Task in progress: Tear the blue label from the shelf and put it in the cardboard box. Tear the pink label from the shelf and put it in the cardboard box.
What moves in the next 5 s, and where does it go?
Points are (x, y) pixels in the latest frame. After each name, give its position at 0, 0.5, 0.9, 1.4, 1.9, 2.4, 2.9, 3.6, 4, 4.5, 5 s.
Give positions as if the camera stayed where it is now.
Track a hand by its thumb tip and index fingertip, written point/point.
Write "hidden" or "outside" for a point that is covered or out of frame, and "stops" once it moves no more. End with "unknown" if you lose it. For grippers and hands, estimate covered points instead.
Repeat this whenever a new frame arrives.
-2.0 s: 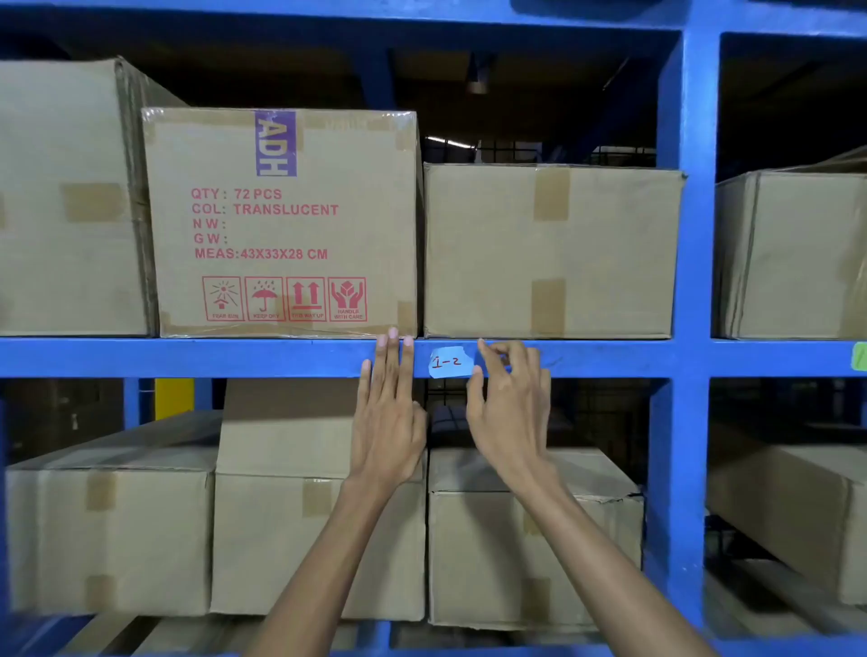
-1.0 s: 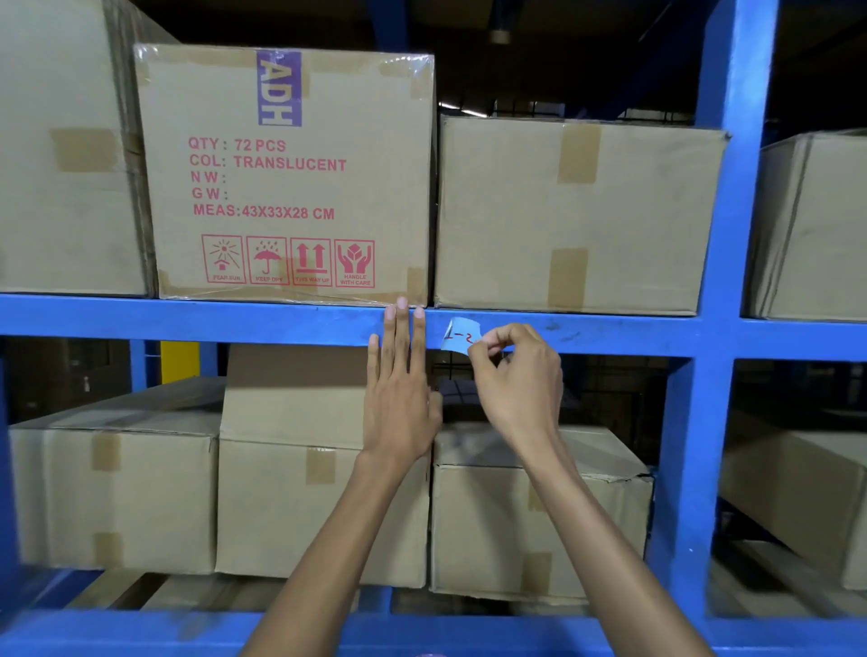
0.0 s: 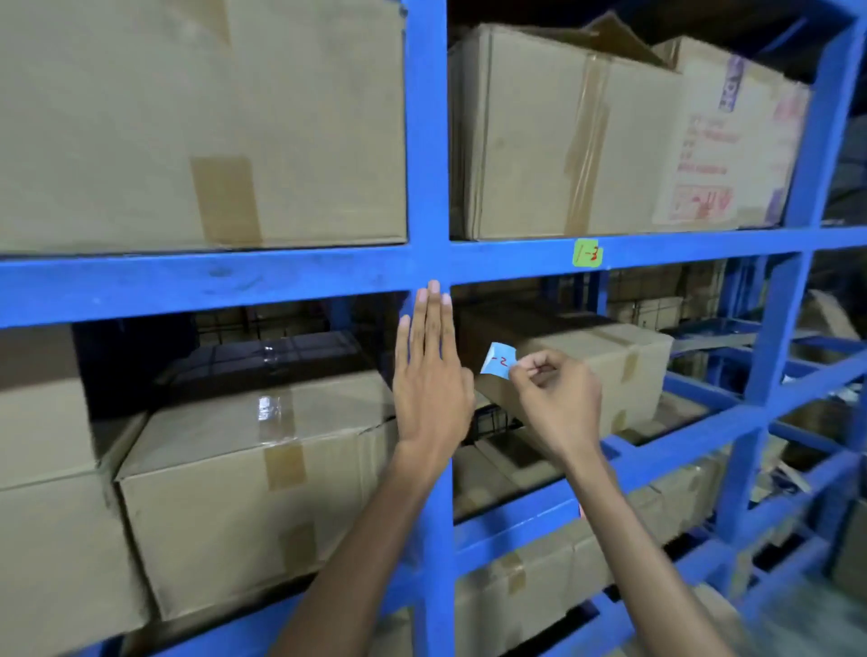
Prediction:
blue label marked 1-2: (499, 360) (496, 641) outside outside outside outside stops
left hand: (448, 367)/(434, 295) (452, 647)/(428, 578) outside outside outside outside outside outside outside outside outside
right hand: (518, 370)/(518, 376) (509, 652)/outside outside outside outside outside outside outside outside outside outside

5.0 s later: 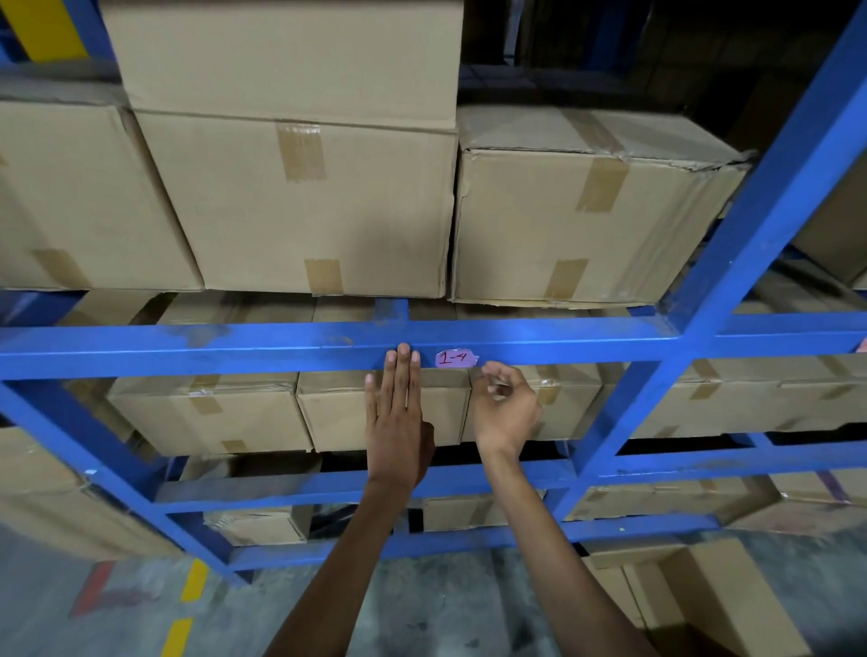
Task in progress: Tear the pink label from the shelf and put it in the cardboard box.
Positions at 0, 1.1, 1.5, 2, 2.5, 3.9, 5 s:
pink-purple label marked 1-4: (457, 359) (456, 358) (464, 357) (650, 352) (777, 386) (672, 613) (775, 590)
left hand: (412, 420)/(402, 355) (409, 422)/(400, 356) (433, 426)/(408, 358) (609, 435)/(594, 360) (690, 430)/(676, 361) (592, 542)/(570, 502) (724, 519)/(726, 456)
right hand: (483, 373)/(487, 366) (473, 363)/(474, 368) (485, 367)/(486, 376) (654, 369)/(671, 379) (781, 398)/(800, 417) (671, 621)/(674, 626) (795, 510)/(822, 483)

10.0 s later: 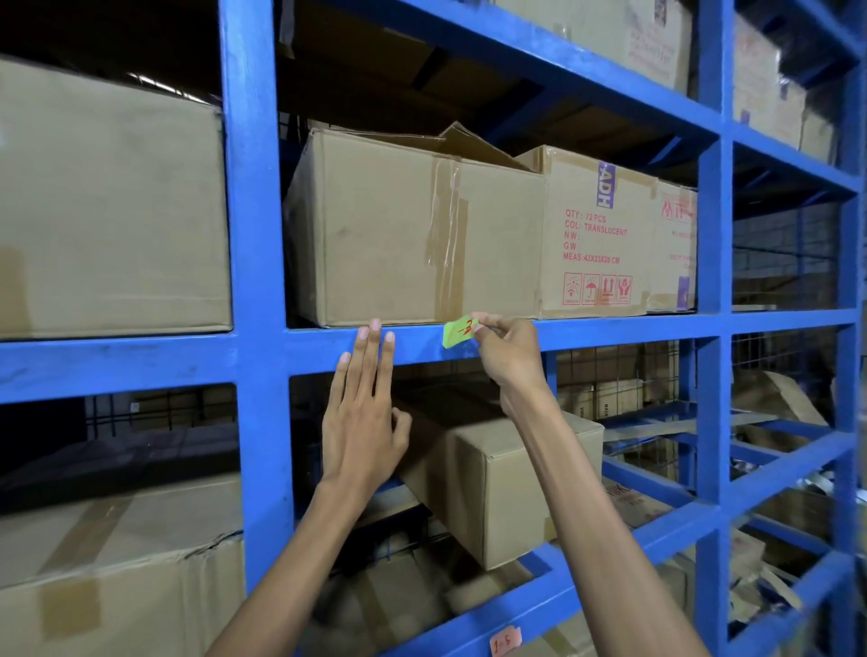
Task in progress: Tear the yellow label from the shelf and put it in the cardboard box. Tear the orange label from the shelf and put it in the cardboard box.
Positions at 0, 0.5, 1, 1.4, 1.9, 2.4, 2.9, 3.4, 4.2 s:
yellow-green label marked 1-3: (459, 331) (345, 319) (339, 479) outside outside outside outside outside outside
left hand: (390, 413)/(380, 334) (291, 434)/(259, 350) (303, 578)/(273, 487) outside outside outside outside outside outside
right hand: (478, 326)/(469, 317) (371, 321)/(356, 304) (350, 479)/(336, 475) outside outside outside outside outside outside

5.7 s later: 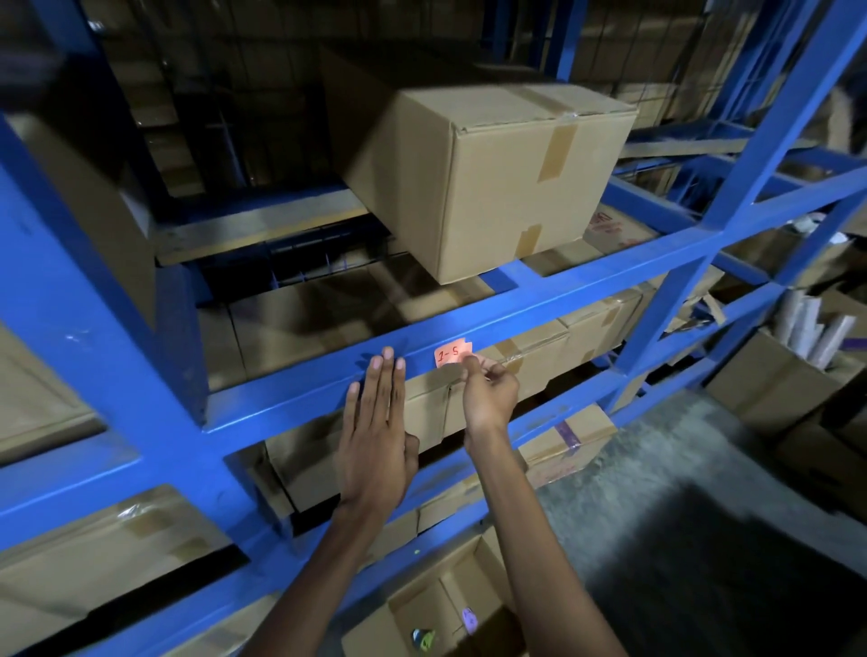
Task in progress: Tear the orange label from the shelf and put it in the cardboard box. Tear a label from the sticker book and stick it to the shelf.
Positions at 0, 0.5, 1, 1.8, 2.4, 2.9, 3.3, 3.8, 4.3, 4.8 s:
orange label marked 1-5: (452, 354) (397, 371) (347, 457) (424, 616) (471, 648) (478, 654) (432, 652) stops
left hand: (393, 439)/(388, 361) (333, 481)/(303, 396) (263, 550)/(224, 477) (329, 622)/(292, 581) (340, 621)/(300, 589) (340, 620)/(300, 589) (339, 623)/(300, 591) outside/(386, 632) outside unknown
right hand: (467, 357)/(464, 365) (410, 393)/(409, 406) (339, 492)/(334, 489) (429, 638)/(418, 632) (465, 646)/(462, 649) (473, 645)/(472, 652) outside outside unknown

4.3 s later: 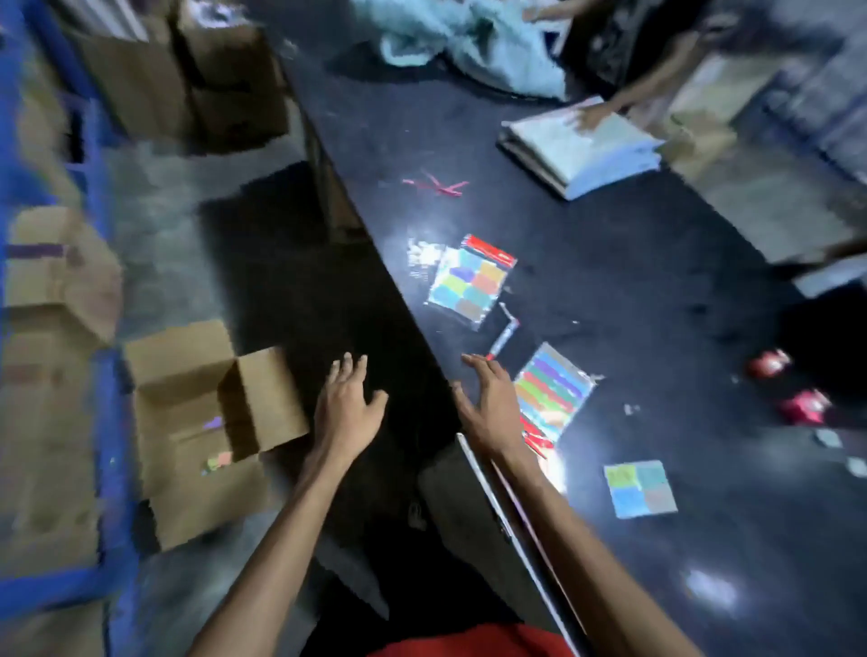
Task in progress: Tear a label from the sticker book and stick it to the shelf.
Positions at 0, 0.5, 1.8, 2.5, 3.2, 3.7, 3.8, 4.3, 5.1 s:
sticker sheet with numbered labels: (639, 489) (686, 492) (608, 321) hidden hidden hidden hidden hidden hidden
yellow-green label marked 1-2: (622, 477) (661, 482) (579, 307) hidden hidden hidden hidden hidden hidden
left hand: (378, 389)/(360, 354) (608, 494)/(602, 489) (548, 324)/(526, 312) unknown
right hand: (457, 389)/(461, 366) (672, 506)/(679, 493) (590, 336)/(586, 336) unknown

